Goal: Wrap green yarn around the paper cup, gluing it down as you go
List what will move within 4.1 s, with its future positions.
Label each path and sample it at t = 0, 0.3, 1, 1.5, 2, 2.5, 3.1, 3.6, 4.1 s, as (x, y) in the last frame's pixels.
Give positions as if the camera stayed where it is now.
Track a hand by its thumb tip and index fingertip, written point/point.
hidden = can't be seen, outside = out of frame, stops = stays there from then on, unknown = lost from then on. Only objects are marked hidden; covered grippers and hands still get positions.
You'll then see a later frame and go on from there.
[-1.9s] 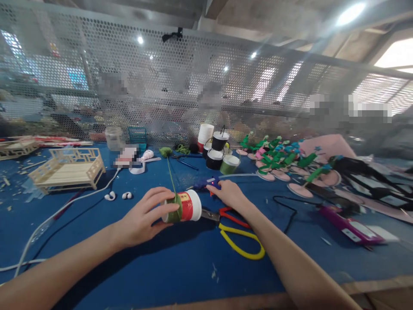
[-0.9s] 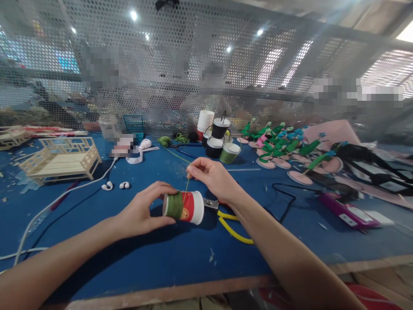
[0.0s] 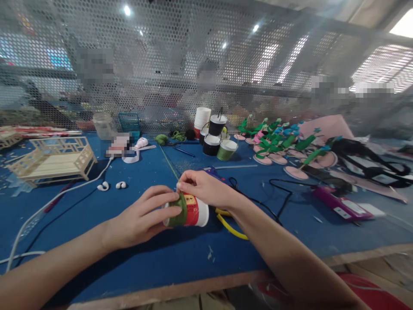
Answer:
red and white paper cup wrapped in green yarn: (188, 211) (186, 208) (181, 205) (182, 206) (184, 209) (172, 192) (172, 181) (170, 177) (171, 178)
blue hot glue gun: (214, 175) (214, 175) (214, 175) (214, 175) (214, 175) (204, 172) (210, 150) (210, 177) (207, 177)
green yarn: (177, 178) (178, 177) (176, 176) (175, 177) (172, 178) (157, 157) stops
left hand: (168, 217)/(182, 212) (170, 218)/(180, 200) (175, 214)/(172, 192) (175, 219)/(175, 194) (174, 220)/(182, 198) (161, 201)/(166, 182) (163, 191)/(168, 173) (162, 187)/(167, 171) (163, 187)/(168, 172)
right hand: (176, 184)/(180, 190) (178, 181)/(182, 187) (177, 182)/(180, 187) (176, 183)/(179, 188) (176, 176)/(178, 179) (215, 182)/(214, 180) (204, 159)/(207, 168) (209, 186)/(200, 191) (199, 187)/(199, 190)

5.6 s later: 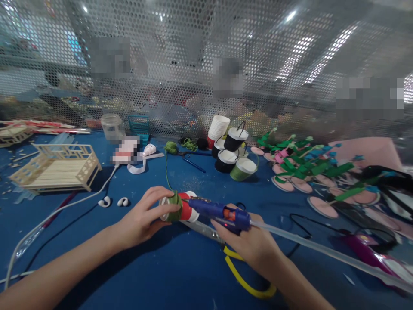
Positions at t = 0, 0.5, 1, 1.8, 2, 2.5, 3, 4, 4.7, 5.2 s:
red and white paper cup wrapped in green yarn: (179, 207) (181, 213) (179, 212) (177, 210) (178, 209) (178, 210) (180, 211) (182, 211) (190, 220) (190, 227)
blue hot glue gun: (223, 214) (220, 210) (222, 213) (223, 218) (223, 220) (225, 220) (226, 216) (228, 185) hidden hidden
green yarn: (166, 171) (166, 171) (166, 171) (166, 171) (166, 171) (166, 171) (166, 171) (166, 171) (166, 171) (188, 184)
left hand: (169, 216)/(179, 208) (169, 218)/(180, 215) (169, 219)/(177, 207) (173, 220)/(175, 199) (173, 219)/(174, 199) (173, 220)/(175, 199) (171, 220)/(180, 210) (171, 217)/(181, 213) (170, 226)/(185, 231) (177, 234)/(188, 224)
right hand: (213, 221)/(211, 223) (232, 227)/(206, 217) (239, 231)/(208, 220) (234, 232)/(208, 226) (231, 234)/(206, 228) (233, 233)/(211, 226) (224, 227)/(211, 224) (221, 186)/(223, 197) (185, 187)/(185, 202) (186, 194)/(188, 196)

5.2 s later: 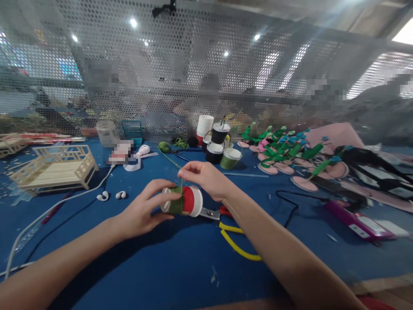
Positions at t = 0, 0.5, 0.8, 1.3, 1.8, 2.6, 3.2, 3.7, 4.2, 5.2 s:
red and white paper cup wrapped in green yarn: (183, 201) (185, 207) (188, 209) (189, 210) (186, 205) (185, 205) (183, 200) (172, 183) (185, 203) (190, 214)
green yarn: (181, 172) (188, 170) (186, 174) (179, 177) (179, 176) (176, 177) (170, 174) (170, 174) (172, 175) (176, 179)
left hand: (172, 210)/(181, 198) (178, 219)/(180, 196) (178, 223)/(182, 199) (174, 217)/(186, 213) (180, 227)/(177, 186) (177, 214)/(179, 193) (172, 207)/(182, 192) (164, 187)/(167, 174) (172, 214)/(185, 202) (177, 224)/(188, 206)
right hand: (177, 173)/(180, 177) (185, 165)/(189, 170) (182, 170)/(187, 177) (176, 184)/(183, 189) (179, 180)/(185, 187) (176, 182)/(183, 188) (182, 172)/(186, 180) outside unknown

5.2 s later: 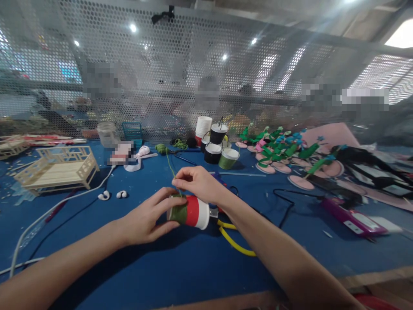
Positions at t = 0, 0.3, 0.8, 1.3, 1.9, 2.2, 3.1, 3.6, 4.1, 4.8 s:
red and white paper cup wrapped in green yarn: (189, 212) (185, 204) (180, 196) (173, 195) (174, 199) (174, 201) (172, 197) (170, 194) (170, 193) (174, 201)
blue hot glue gun: (216, 177) (216, 177) (211, 171) (207, 177) (204, 186) (204, 187) (205, 190) (204, 195) (204, 196) (206, 190)
green yarn: (175, 177) (167, 168) stops
left hand: (176, 222)/(187, 203) (173, 214)/(182, 196) (170, 204)/(177, 187) (163, 204)/(169, 189) (162, 206)/(172, 194) (162, 207)/(171, 194) (163, 204)/(169, 189) (164, 203)/(167, 186) (164, 203)/(166, 185) (162, 207)/(171, 196)
right hand: (173, 181)/(175, 186) (208, 159)/(207, 164) (215, 179)/(214, 173) (203, 190)/(202, 194) (203, 195)/(203, 198) (202, 195)/(206, 202) (203, 199)/(203, 199) (204, 204)/(205, 206) (204, 206)/(206, 209) (208, 202)/(203, 203)

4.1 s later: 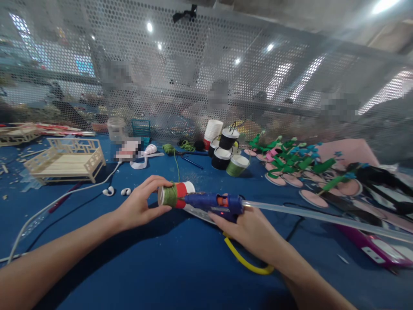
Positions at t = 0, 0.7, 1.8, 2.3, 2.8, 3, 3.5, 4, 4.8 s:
red and white paper cup wrapped in green yarn: (177, 195) (181, 203) (178, 199) (177, 195) (178, 200) (181, 204) (181, 205) (179, 197) (186, 206)
blue hot glue gun: (217, 203) (220, 198) (220, 202) (220, 204) (221, 201) (220, 199) (220, 199) (230, 179) hidden
left hand: (169, 204)/(173, 186) (167, 208)/(178, 198) (169, 207)/(175, 190) (170, 205)/(172, 187) (168, 208)/(176, 193) (168, 210)/(178, 200) (168, 211)/(178, 201) (167, 207)/(175, 193) (170, 214)/(182, 209)
right hand: (212, 212)/(213, 215) (217, 209)/(210, 209) (217, 212)/(211, 212) (219, 215)/(211, 216) (217, 212)/(212, 211) (221, 211)/(207, 211) (220, 212)/(211, 209) (220, 188)/(226, 197) (192, 176)/(194, 192)

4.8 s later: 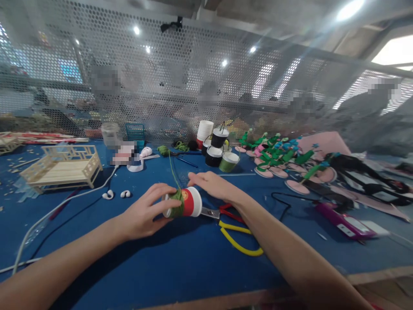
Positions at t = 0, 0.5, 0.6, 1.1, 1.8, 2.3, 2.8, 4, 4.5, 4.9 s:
red and white paper cup wrapped in green yarn: (184, 202) (187, 209) (187, 209) (191, 214) (192, 214) (189, 209) (187, 208) (190, 214) (186, 205) (183, 200)
blue hot glue gun: hidden hidden hidden hidden (219, 183) (219, 183) (219, 183) (219, 183) (219, 183) (210, 178)
green yarn: (173, 172) (189, 177) (192, 175) (190, 177) (185, 181) (185, 179) (182, 178) (180, 183) (174, 171) (174, 171)
left hand: (170, 211)/(181, 205) (175, 220)/(184, 202) (176, 220)/(183, 198) (179, 225)/(186, 204) (175, 220)/(188, 215) (181, 228)/(182, 195) (180, 219)/(180, 196) (178, 223)/(190, 210) (175, 215)/(184, 199) (171, 209)/(180, 198)
right hand: (188, 175)/(191, 190) (184, 176)/(187, 182) (188, 172)/(191, 178) (185, 176)/(190, 184) (180, 189)/(186, 194) (182, 185)/(189, 191) (181, 186)/(187, 191) (178, 189)/(183, 193) (203, 165)/(203, 171) (215, 188)/(214, 185)

